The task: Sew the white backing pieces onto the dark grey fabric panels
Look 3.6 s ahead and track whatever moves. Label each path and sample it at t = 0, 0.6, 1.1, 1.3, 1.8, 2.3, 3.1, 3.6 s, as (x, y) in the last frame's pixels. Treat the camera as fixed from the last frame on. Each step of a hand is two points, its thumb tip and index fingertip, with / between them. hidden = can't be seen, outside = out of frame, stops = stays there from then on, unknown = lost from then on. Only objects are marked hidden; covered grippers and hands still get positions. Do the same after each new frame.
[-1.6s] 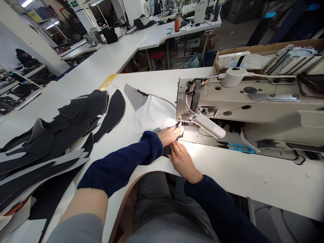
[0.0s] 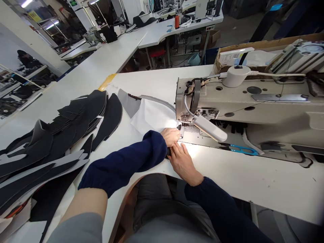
grey fabric panel with white backing: (152, 117) (154, 114) (154, 113) (153, 113) (154, 112) (153, 111) (151, 112) (143, 126)
left hand: (176, 139)/(177, 138) (177, 133)/(179, 132) (179, 131)/(181, 129) (179, 131)/(180, 128) (176, 129)/(180, 127) (175, 127)/(180, 128) (172, 128)/(175, 127) (167, 142)/(159, 142)
right hand: (169, 155)/(169, 146) (171, 147)/(171, 139) (171, 144)/(171, 136) (171, 143)/(172, 135) (171, 141)/(171, 134) (172, 141)/(172, 134) (175, 145)/(173, 143) (178, 149)/(175, 146)

